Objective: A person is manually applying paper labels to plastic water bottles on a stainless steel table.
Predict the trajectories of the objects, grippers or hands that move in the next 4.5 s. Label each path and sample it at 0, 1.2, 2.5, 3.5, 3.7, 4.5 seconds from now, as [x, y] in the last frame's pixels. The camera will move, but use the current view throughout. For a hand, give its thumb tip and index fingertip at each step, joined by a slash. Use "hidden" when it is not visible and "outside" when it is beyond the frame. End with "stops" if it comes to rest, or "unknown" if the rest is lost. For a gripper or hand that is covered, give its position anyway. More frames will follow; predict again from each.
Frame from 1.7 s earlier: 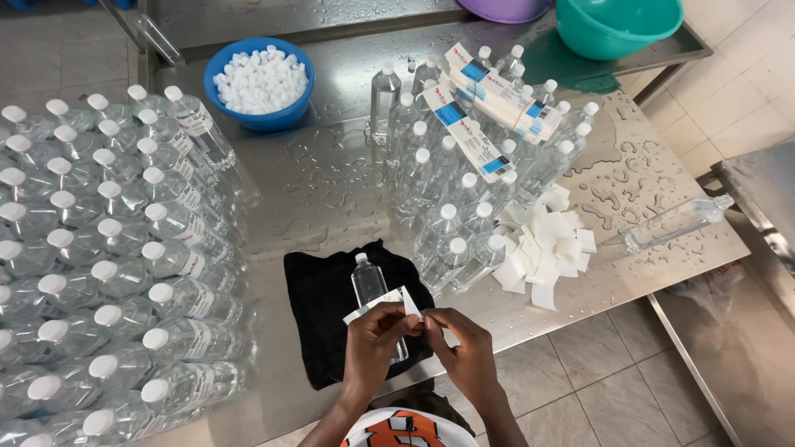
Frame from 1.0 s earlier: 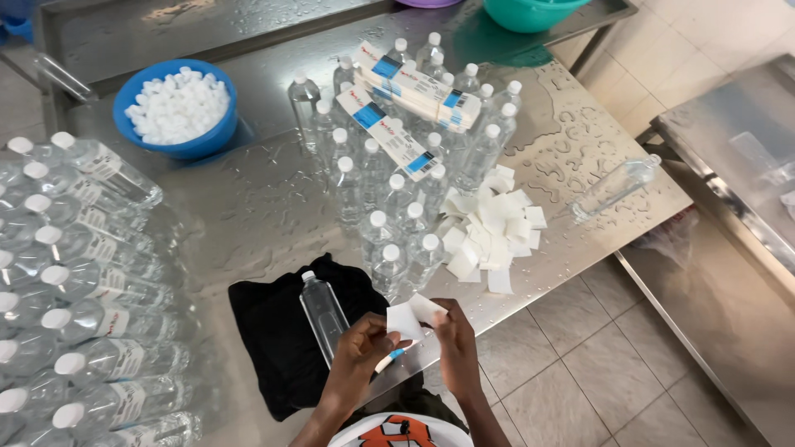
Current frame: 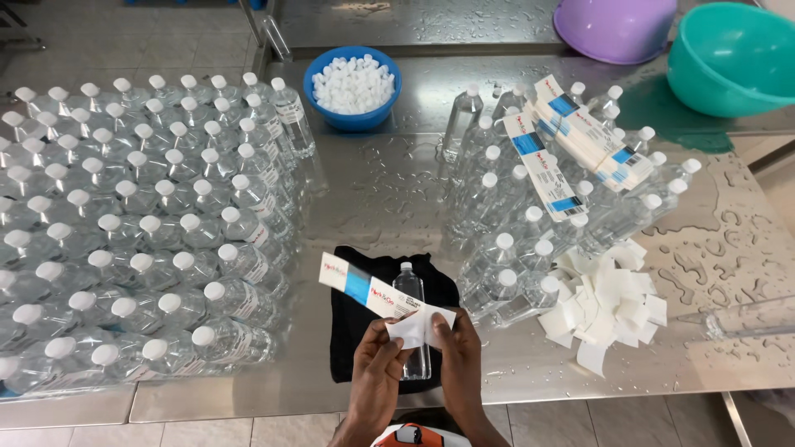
blue and white paper label: [370, 292] [416, 338] [455, 413] [417, 315] [426, 316] [406, 312]
white label backing strip: [430, 322] [457, 331] [546, 406] hidden hidden hidden
left hand: [401, 345]/[397, 333] [411, 354]/[418, 331] [436, 404]/[443, 401] [409, 339]/[405, 341] [421, 338]/[422, 322] [395, 338]/[412, 334]
right hand: [438, 326]/[433, 331] [467, 339]/[440, 321] [604, 390]/[598, 378] [533, 360]/[523, 337] [446, 349]/[446, 315] [433, 316]/[438, 308]

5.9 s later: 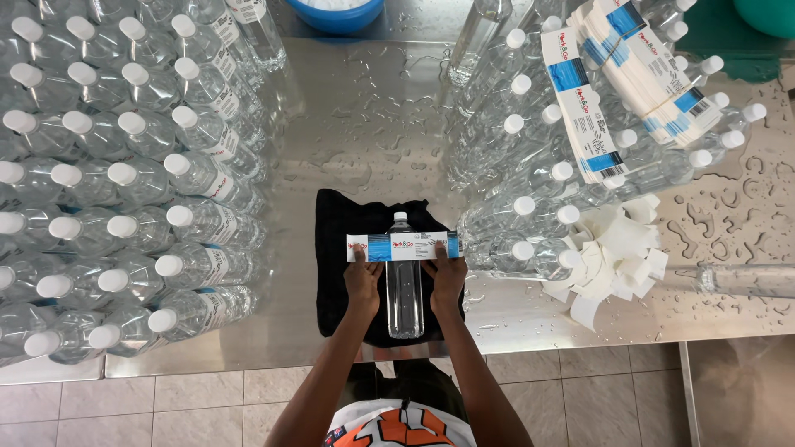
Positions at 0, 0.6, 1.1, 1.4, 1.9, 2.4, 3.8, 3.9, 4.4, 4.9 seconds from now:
clear plastic water bottle: [404, 281] [404, 281] [404, 281] [397, 246] [396, 248] [398, 255] [390, 264] stops
blue and white paper label: [401, 246] [400, 247] [402, 247] [396, 244] [396, 254] [392, 269] [373, 280] [371, 279] [381, 281] [391, 284]
left hand: [359, 246]/[370, 248] [360, 245]/[370, 248] [364, 244]/[375, 242] [350, 223]/[377, 228] [349, 266]/[360, 231] [392, 282]/[338, 232] [408, 296]/[391, 245] [415, 299]/[389, 245] [401, 317]/[372, 285] [376, 295]/[370, 257]
right hand: [440, 247]/[442, 246] [436, 248]/[439, 246] [433, 249]/[430, 255] [436, 224]/[441, 246] [438, 239]/[437, 242] [425, 290]/[432, 276] [430, 235]/[379, 214] [423, 240]/[388, 221] [374, 293]/[388, 251] [372, 296]/[390, 249]

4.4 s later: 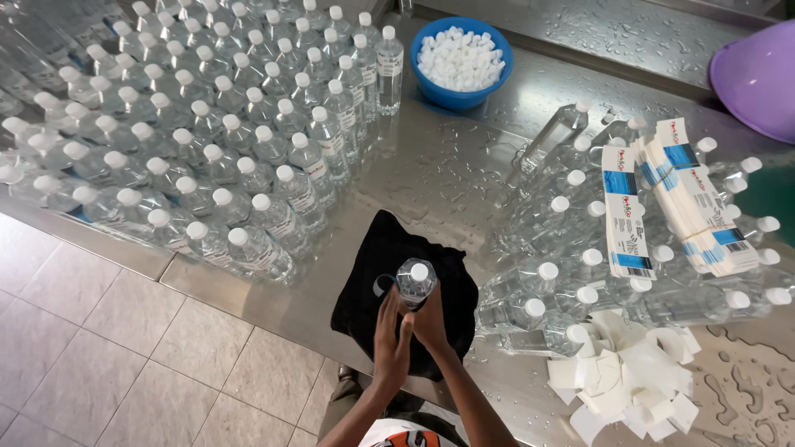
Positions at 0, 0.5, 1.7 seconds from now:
left hand: [410, 325]/[396, 294] [398, 298]/[404, 271] [384, 278]/[394, 263]
right hand: [394, 306]/[420, 278] [393, 304]/[423, 274] [392, 289]/[428, 289]

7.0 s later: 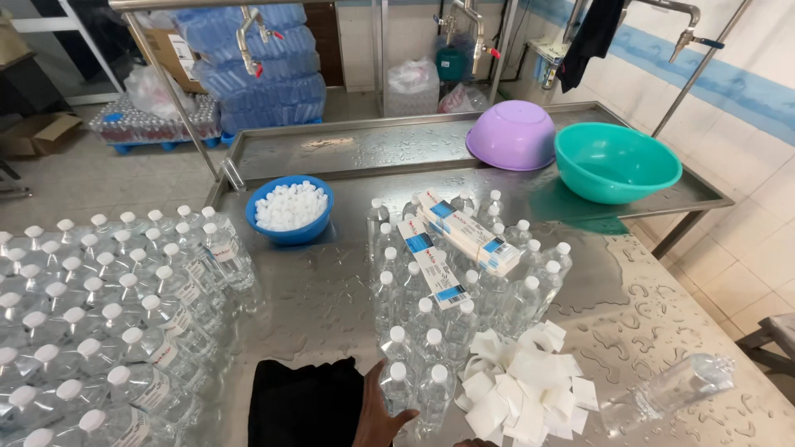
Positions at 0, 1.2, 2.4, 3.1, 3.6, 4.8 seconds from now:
clear plastic water bottle: [399, 392] [318, 413] [292, 438] stops
blue and white paper label: [432, 263] [421, 266] [272, 398] [296, 382] [311, 410] [352, 438]
left hand: [418, 414]/[385, 367] [333, 409]/[300, 406] [264, 416]/[274, 386] [276, 420]/[286, 394] [305, 425]/[305, 410] [315, 426]/[312, 406]
right hand: [477, 441]/[476, 434] [458, 306]/[457, 300] [278, 401]/[287, 369] [294, 440]/[296, 404] [314, 442]/[312, 408] [369, 442]/[362, 423]

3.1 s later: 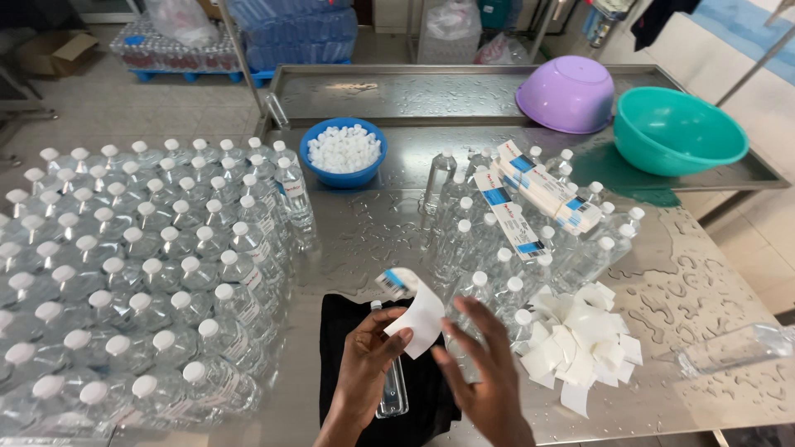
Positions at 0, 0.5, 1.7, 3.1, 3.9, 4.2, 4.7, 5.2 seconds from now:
blue and white paper label: [415, 309] [439, 335] [471, 362] [423, 292] [396, 312] [377, 322] [388, 334] [470, 343]
white label backing strip: hidden hidden hidden hidden hidden hidden [425, 351] [507, 361]
left hand: [409, 339]/[408, 319] [437, 346]/[432, 334] [446, 348]/[435, 331] [391, 341]/[389, 327] [376, 333]/[372, 320] [377, 336]/[377, 323] [427, 349]/[430, 338] [485, 369]/[483, 362]
right hand: [437, 356]/[445, 326] [453, 360]/[453, 331] [494, 365]/[480, 350] [431, 311]/[447, 279] [401, 322]/[415, 295] [416, 331]/[421, 310] [441, 357]/[436, 345] [536, 358]/[521, 365]

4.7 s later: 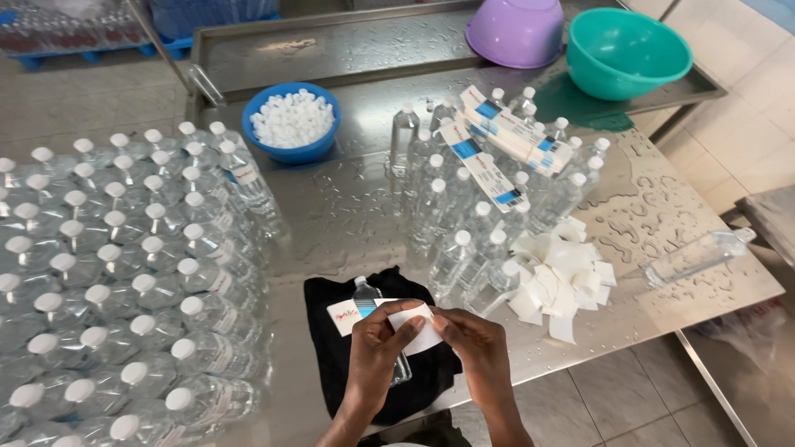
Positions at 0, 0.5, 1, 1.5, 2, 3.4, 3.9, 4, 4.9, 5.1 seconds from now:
blue and white paper label: [379, 318] [463, 309] [519, 330] [522, 325] [546, 377] [495, 345] [485, 358] [485, 357] [630, 371] [649, 357]
white label backing strip: [420, 328] [502, 320] [559, 300] [560, 302] [579, 331] hidden hidden hidden hidden hidden
small white backing piece: hidden hidden hidden hidden hidden hidden hidden hidden [554, 307] [554, 268]
left hand: [422, 326]/[423, 312] [482, 332]/[479, 325] [515, 336]/[492, 344] [524, 344]/[505, 347] [536, 388]/[532, 382] [492, 340]/[495, 323] [474, 343]/[481, 338] [471, 338]/[480, 336] [545, 293]/[545, 296] [541, 263]/[552, 265]
right hand: [437, 331]/[430, 318] [529, 312]/[515, 320] [580, 298]/[570, 298] [555, 317]/[552, 294] [589, 286]/[571, 287] [501, 334]/[493, 334] [495, 353]/[482, 342] [493, 354]/[481, 345] [657, 379]/[641, 361] [677, 365]/[663, 355]

